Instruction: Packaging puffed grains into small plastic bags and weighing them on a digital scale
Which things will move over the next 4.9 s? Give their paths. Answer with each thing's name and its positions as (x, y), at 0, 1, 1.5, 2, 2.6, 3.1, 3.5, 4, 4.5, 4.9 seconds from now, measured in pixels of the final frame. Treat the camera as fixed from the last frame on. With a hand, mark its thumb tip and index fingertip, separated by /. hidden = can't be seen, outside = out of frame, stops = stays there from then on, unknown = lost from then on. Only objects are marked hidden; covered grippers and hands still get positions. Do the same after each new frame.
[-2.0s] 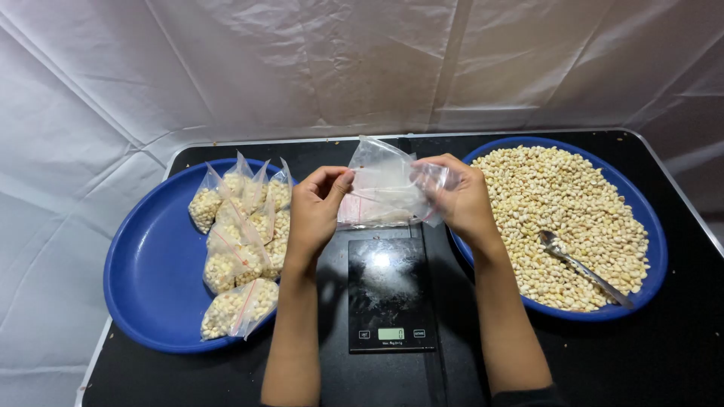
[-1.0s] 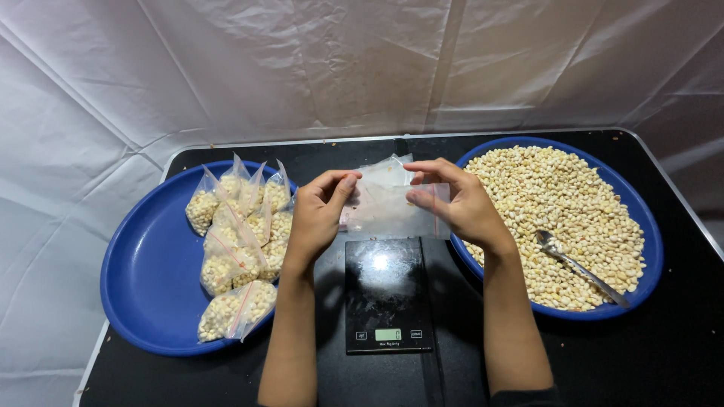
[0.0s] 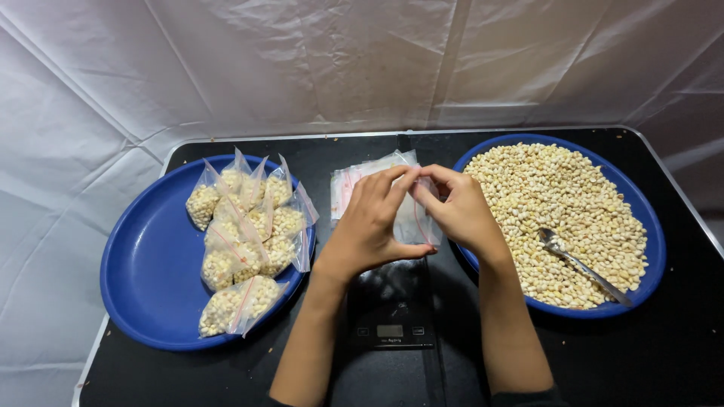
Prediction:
small clear zip bag: (414, 215) (401, 205) (398, 198) (383, 193) (477, 214) (514, 212) (502, 196) (514, 204) (533, 209) (540, 214)
metal spoon: (577, 262) (577, 262) (577, 262) (577, 262) (569, 256) (648, 221) (600, 219) (575, 228) (614, 203) (590, 204)
left hand: (434, 250)/(417, 170) (424, 227)/(402, 173) (426, 214)/(391, 162) (410, 196)/(377, 160) (505, 218)/(469, 184) (541, 225)/(502, 189) (530, 209)/(491, 172) (537, 223)/(498, 182) (554, 231)/(519, 188) (557, 234)/(527, 190)
right hand: (413, 186)/(409, 185) (415, 205)/(414, 160) (411, 192)/(410, 159) (461, 197)/(461, 176) (589, 275)/(594, 275) (664, 240)/(668, 230) (609, 226)/(606, 221) (593, 231)/(580, 225) (652, 208)/(629, 208) (612, 202)/(604, 198)

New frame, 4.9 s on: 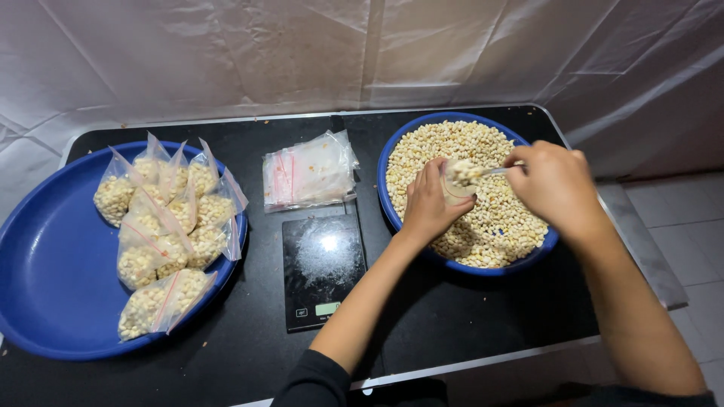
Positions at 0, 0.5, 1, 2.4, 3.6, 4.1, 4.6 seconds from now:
small clear zip bag: (458, 184) (442, 185) (432, 172) (453, 190) (431, 172) (440, 182) (448, 185)
metal spoon: (493, 171) (541, 169) (503, 207) (509, 173) (504, 233) (488, 213) (515, 172)
left hand: (474, 202)/(447, 162) (462, 198)/(435, 171) (452, 183)/(425, 158) (468, 207)/(447, 164) (450, 180)/(422, 157) (456, 197)/(430, 164) (464, 201)/(440, 168)
right hand: (514, 169)/(508, 166) (562, 175)/(571, 172) (514, 209)/(509, 208) (528, 172)/(520, 171) (507, 227)/(508, 225) (491, 214)/(490, 210) (534, 171)/(528, 170)

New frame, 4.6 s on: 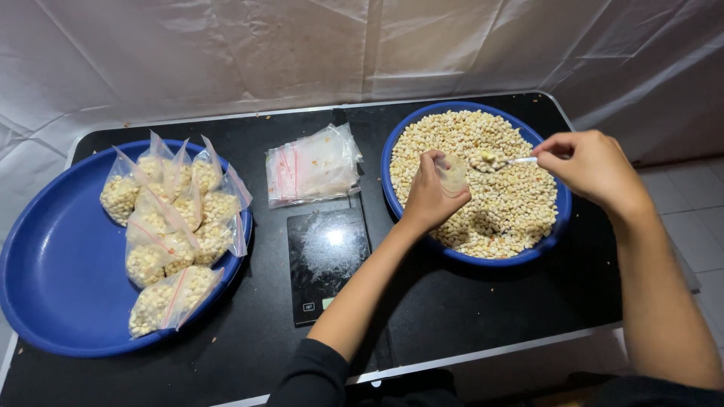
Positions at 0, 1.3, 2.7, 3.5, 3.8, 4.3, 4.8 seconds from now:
small clear zip bag: (452, 176) (424, 168) (454, 187) (451, 190) (443, 192) (432, 195) (391, 183)
metal spoon: (520, 161) (482, 200) (473, 171) (473, 228) stops
left hand: (469, 192)/(443, 159) (440, 174)/(415, 150) (453, 185)/(451, 158) (441, 158)/(449, 151) (426, 165)/(431, 157) (406, 173)/(409, 140) (400, 174)/(400, 156)
right hand: (541, 160)/(534, 159) (484, 196)/(483, 192) (490, 175)/(480, 170) (486, 187)/(484, 177) (483, 180)/(482, 182) (471, 172)/(467, 169) (432, 197)/(436, 186)

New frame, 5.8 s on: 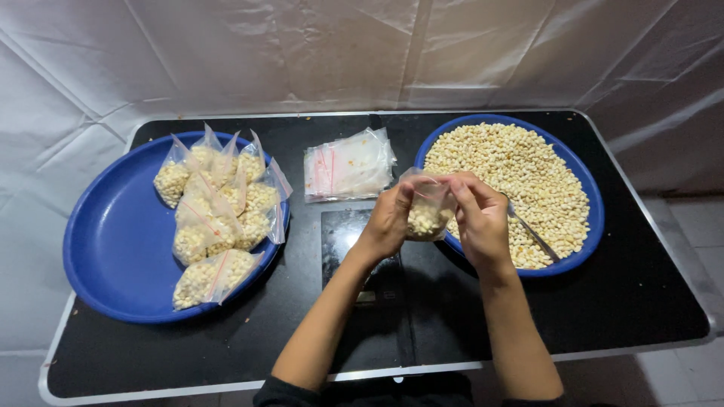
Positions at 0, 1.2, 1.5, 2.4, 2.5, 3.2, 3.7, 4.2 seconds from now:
small clear zip bag: (428, 208) (370, 220) (363, 231) (362, 242) (362, 242) (362, 245) (362, 235) (357, 249)
left hand: (413, 178)/(443, 176) (349, 243)/(348, 218) (341, 243)/(343, 225) (343, 252)/(349, 226) (341, 251)/(349, 225) (347, 246)/(351, 229) (333, 227)/(342, 209) (391, 266)/(331, 227)
right hand: (454, 178)/(440, 175) (398, 201)/(386, 198) (384, 210)/(373, 207) (382, 226)/(377, 200) (383, 225)/(376, 201) (387, 251)/(376, 236) (381, 229)/(381, 226) (373, 271)/(370, 264)

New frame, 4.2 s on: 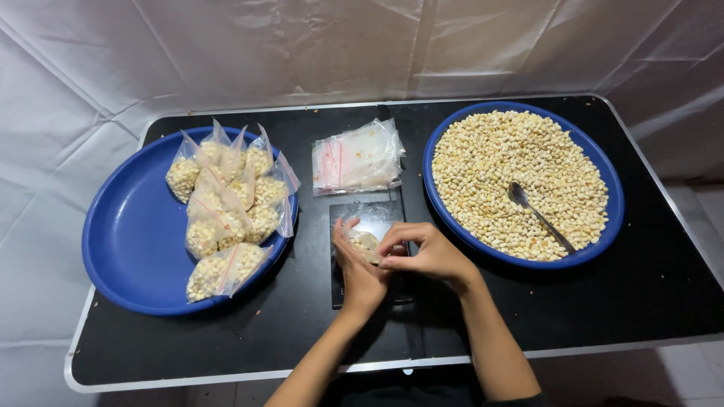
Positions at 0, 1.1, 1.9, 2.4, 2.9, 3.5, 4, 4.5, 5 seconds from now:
small clear zip bag: (365, 242) (441, 152) (479, 155) (482, 157) (482, 160) (464, 147) (365, 205) (363, 221) (361, 227)
metal spoon: (537, 215) (527, 170) (511, 165) (553, 139) (522, 136) (554, 162) (521, 172) (521, 181) (510, 198)
left hand: (400, 259)/(339, 220) (473, 153)/(432, 139) (511, 163)/(469, 134) (508, 166)/(474, 137) (507, 168)/(472, 137) (491, 152)/(453, 130) (388, 200)/(343, 185) (392, 225)/(342, 207) (352, 234)/(357, 224)
right hand: (381, 264)/(378, 256) (533, 180)/(530, 175) (523, 165)/(518, 166) (569, 145)/(563, 143) (529, 153)/(526, 143) (570, 162)/(561, 168) (541, 171)/(529, 175) (537, 184)/(529, 183) (524, 203)/(516, 203)

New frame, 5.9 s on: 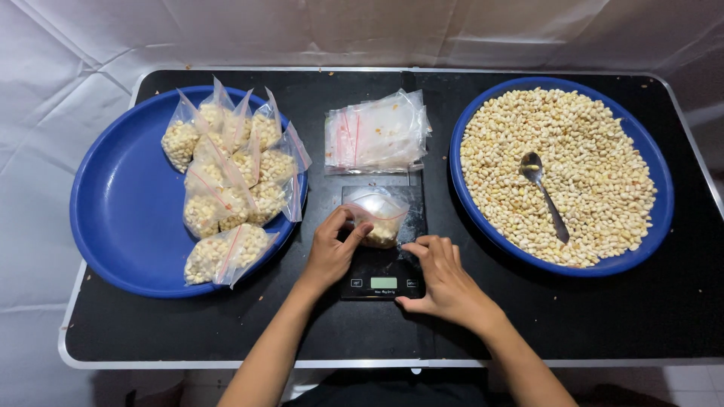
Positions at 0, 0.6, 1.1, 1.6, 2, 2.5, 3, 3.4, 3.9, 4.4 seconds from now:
small clear zip bag: (377, 219) (377, 213) (375, 211) (375, 212) (374, 211) (391, 223) (470, 206) (543, 194) (558, 201) (532, 209)
left hand: (371, 222)/(368, 222) (368, 217)/(364, 209) (366, 214)/(361, 205) (364, 214)/(361, 207) (361, 213)/(360, 216) (381, 223)/(377, 221) (355, 228)/(355, 216) (348, 263)/(339, 227) (350, 272)/(348, 228) (351, 271)/(349, 228)
right hand: (402, 303)/(403, 250) (401, 297)/(406, 246) (412, 278)/(416, 240) (420, 263)/(426, 236) (423, 252)/(427, 238) (421, 223)/(414, 216) (509, 184)/(503, 183) (594, 184)/(583, 184) (610, 196)/(601, 196) (581, 199)/(571, 197)

